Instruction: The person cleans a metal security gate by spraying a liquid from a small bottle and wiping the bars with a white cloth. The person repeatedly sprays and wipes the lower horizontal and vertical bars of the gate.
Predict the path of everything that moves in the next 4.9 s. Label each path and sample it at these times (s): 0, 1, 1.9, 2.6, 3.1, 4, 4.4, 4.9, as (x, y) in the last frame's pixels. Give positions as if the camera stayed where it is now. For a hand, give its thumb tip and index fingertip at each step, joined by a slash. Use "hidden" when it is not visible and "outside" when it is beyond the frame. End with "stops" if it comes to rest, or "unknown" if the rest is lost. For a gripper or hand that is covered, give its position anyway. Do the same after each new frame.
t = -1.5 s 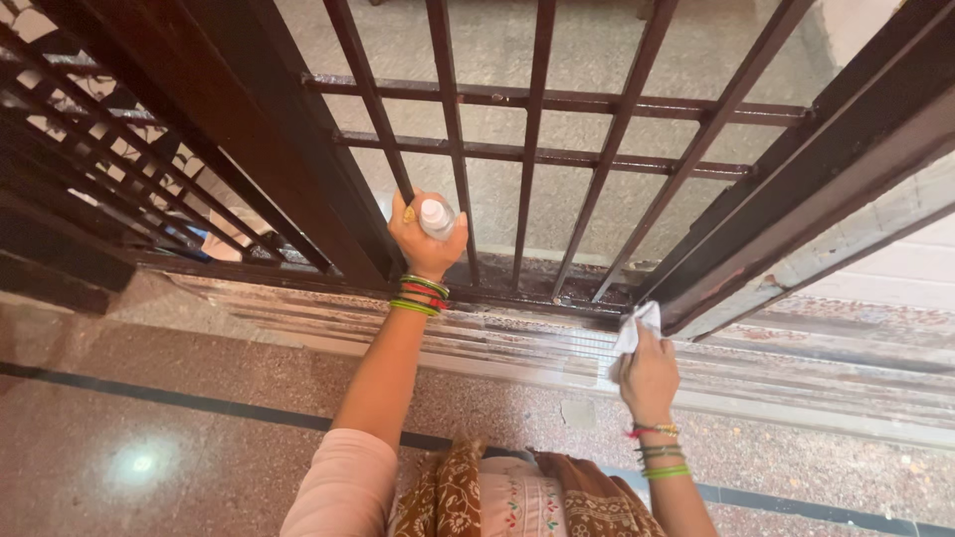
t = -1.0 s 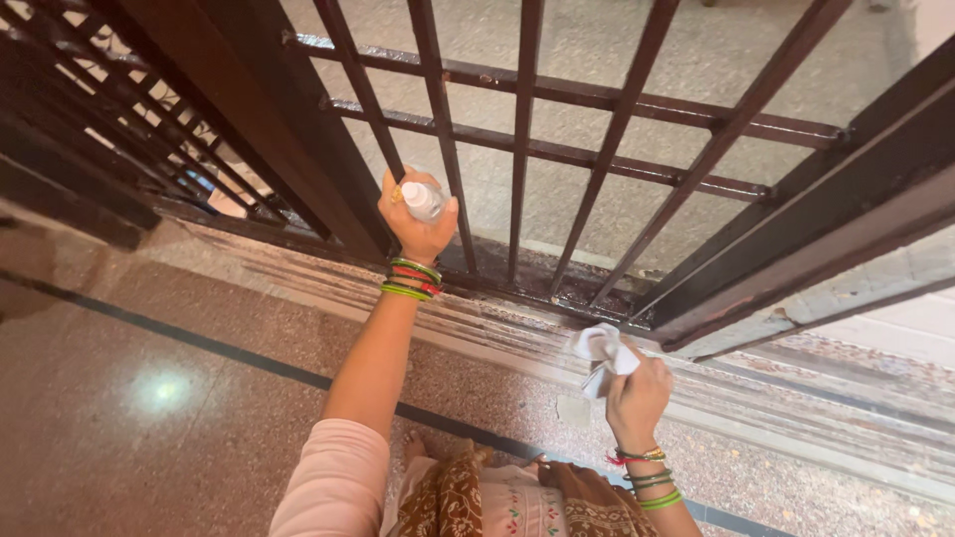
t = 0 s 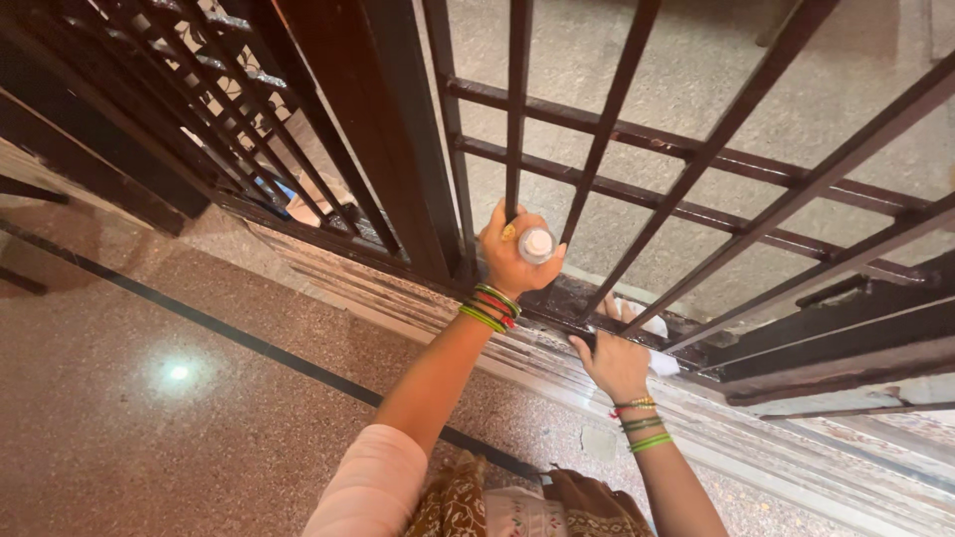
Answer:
small clear spray bottle: (534, 246) (540, 249) (544, 250) (537, 247) (523, 248) (518, 262) (519, 260) (527, 256)
white cloth: (642, 331) (580, 284) (654, 341) (482, 256) (599, 305) (480, 262) (596, 400) (679, 355)
left hand: (562, 244)/(527, 207) (566, 246)/(542, 228) (568, 245)/(545, 229) (562, 245)/(531, 212) (549, 252)/(526, 232) (542, 262)/(522, 243) (544, 264)/(525, 242) (553, 260)/(535, 241)
right hand: (573, 340)/(600, 325) (503, 310)/(513, 284) (596, 364)/(629, 326) (471, 295)/(476, 271) (567, 342)/(586, 310) (469, 321)/(467, 296) (632, 408)/(642, 397) (659, 375)/(674, 349)

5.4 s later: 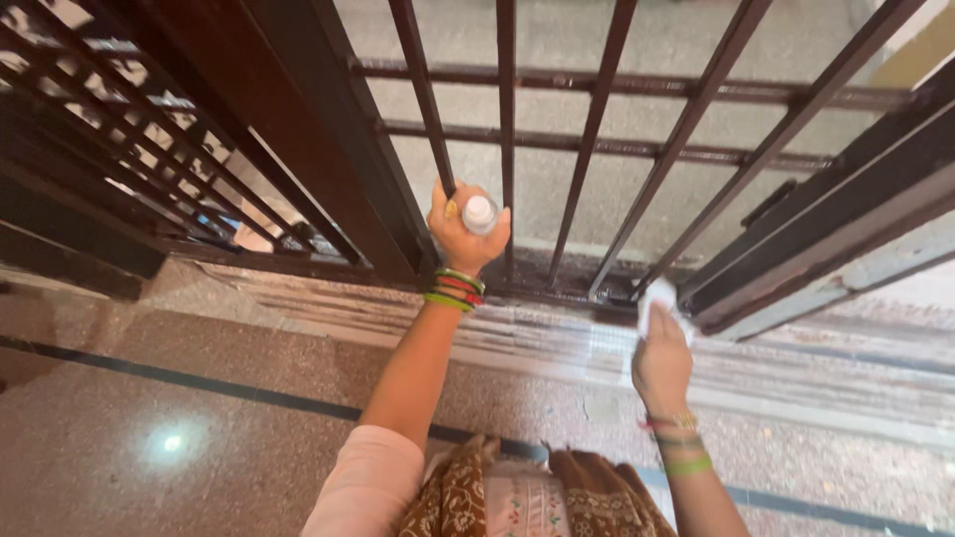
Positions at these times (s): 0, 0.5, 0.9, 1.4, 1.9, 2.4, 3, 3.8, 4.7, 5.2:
white cloth: (660, 307) (762, 238) (830, 179) (735, 237) (681, 298) (716, 192) (630, 286) (640, 197) (569, 272) (576, 187)
right hand: (649, 339)/(655, 305) (753, 248)/(736, 239) (819, 165)/(801, 173) (725, 233)/(710, 240) (676, 301)/(677, 292) (725, 179)/(708, 175) (631, 280)/(631, 268) (650, 180)/(638, 161) (579, 271)/(572, 251) (568, 181)/(556, 183)

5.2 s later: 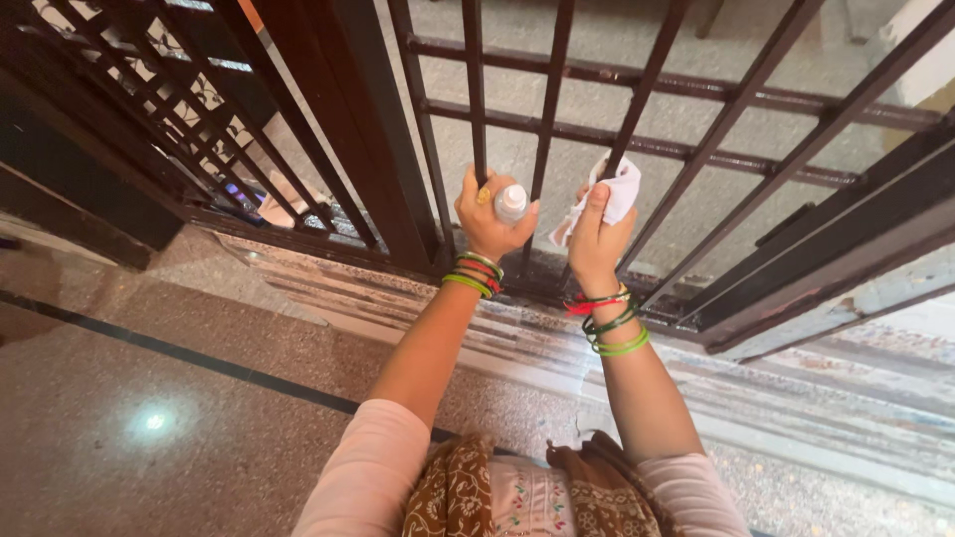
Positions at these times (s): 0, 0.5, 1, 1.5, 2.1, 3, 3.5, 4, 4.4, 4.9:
white cloth: (606, 194) (567, 282) (741, 224) (710, 246) (730, 326) (695, 308) (713, 361) outside outside (799, 319)
right hand: (599, 187)/(586, 189) (566, 282)/(568, 270) (747, 225)/(730, 205) (713, 237)/(692, 241) (723, 321)/(779, 314) (690, 293)/(703, 281) (714, 347)/(763, 363) outside (897, 239)/(937, 182) (731, 303)/(757, 275)

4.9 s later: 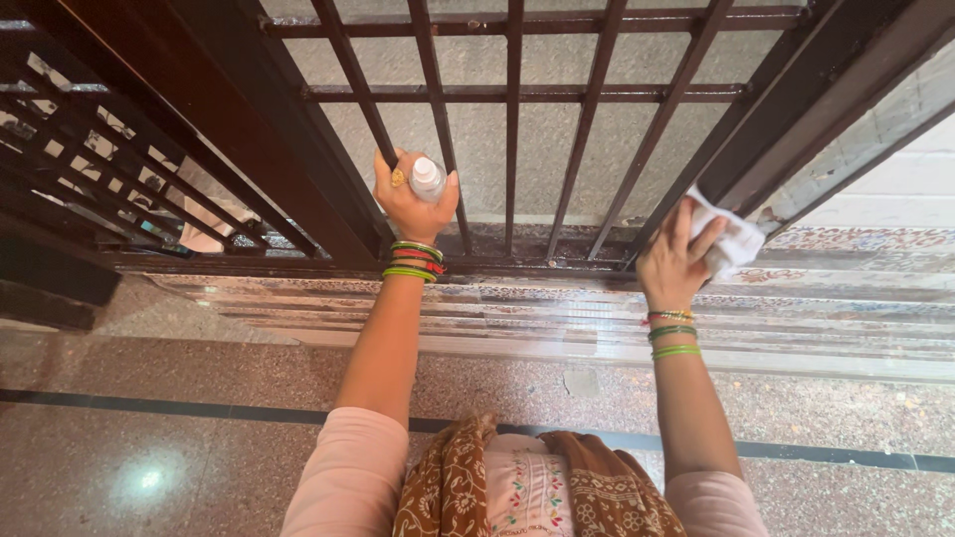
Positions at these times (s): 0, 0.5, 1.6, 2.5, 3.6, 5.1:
white cloth: (724, 236) (677, 274) (846, 136) (669, 264) (774, 124) (640, 278)
right hand: (662, 234)/(680, 202) (638, 287)/(639, 254) (813, 195)/(851, 141) (621, 281)/(658, 254) (711, 172)/(736, 159) (614, 289)/(653, 274)

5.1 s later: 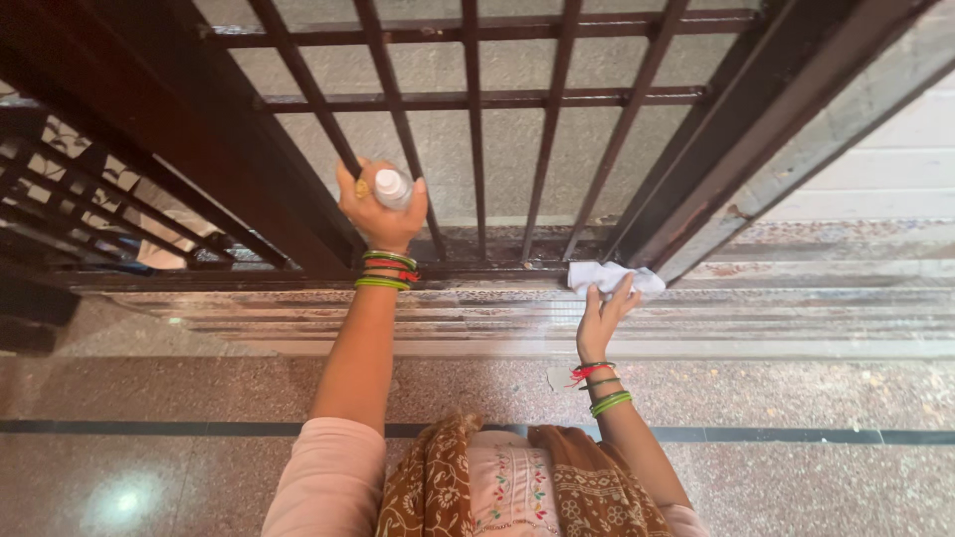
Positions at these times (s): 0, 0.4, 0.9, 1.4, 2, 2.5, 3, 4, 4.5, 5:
small clear spray bottle: (392, 189) (393, 197) (385, 203) (388, 206) (384, 201) (389, 199) (387, 205) (379, 205) (377, 198) (357, 237)
white cloth: (615, 279) (531, 290) (542, 282) (445, 246) (438, 248) (533, 257) (547, 254) (479, 247) (449, 243) (488, 279)
left hand: (421, 180)/(392, 174) (420, 188)/(389, 179) (410, 195)/(369, 174) (410, 194)/(368, 178) (408, 192)/(353, 167) (414, 189)/(381, 176) (410, 191)/(360, 168) (401, 191)/(349, 170) (402, 206)/(366, 181) (378, 258)/(364, 218)
right hand: (591, 290)/(628, 275) (511, 311)/(544, 283) (512, 304)/(532, 276) (396, 291)/(408, 271) (421, 288)/(430, 242) (512, 316)/(524, 268) (509, 307)/(540, 271) (373, 284)/(378, 264) (402, 294)/(407, 276) (487, 297)/(470, 273)

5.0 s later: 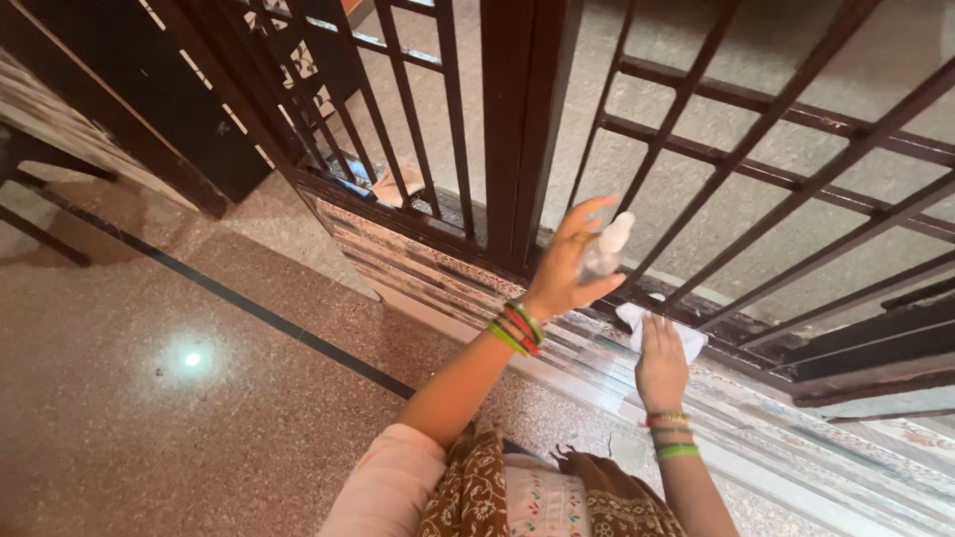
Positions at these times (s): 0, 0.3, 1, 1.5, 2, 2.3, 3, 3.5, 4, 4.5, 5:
small clear spray bottle: (604, 249) (559, 203) (575, 170) (576, 172) (575, 174) (582, 170) (588, 177) stops
white cloth: (661, 331) (605, 307) (562, 272) (652, 219) (613, 244) (588, 280) (706, 223) (644, 299) (791, 233) (675, 303) (742, 346)
left hand: (619, 278)/(617, 235) (579, 230)/(582, 163) (581, 194)/(608, 152) (578, 193)/(610, 160) (574, 195)/(608, 165) (585, 195)/(616, 159) (594, 202)/(622, 162) (594, 197)/(619, 153) (596, 203)/(621, 159) (588, 199)/(615, 151) (597, 202)/(619, 155)
right hand: (651, 348)/(646, 317) (620, 347)/(607, 307) (555, 287)/(563, 258) (634, 235)/(661, 201) (607, 246)/(613, 234) (592, 285)/(601, 263) (704, 223)/(702, 218) (646, 306)/(652, 288) (789, 229)/(799, 221) (675, 295)/(679, 292) (733, 347)/(756, 335)

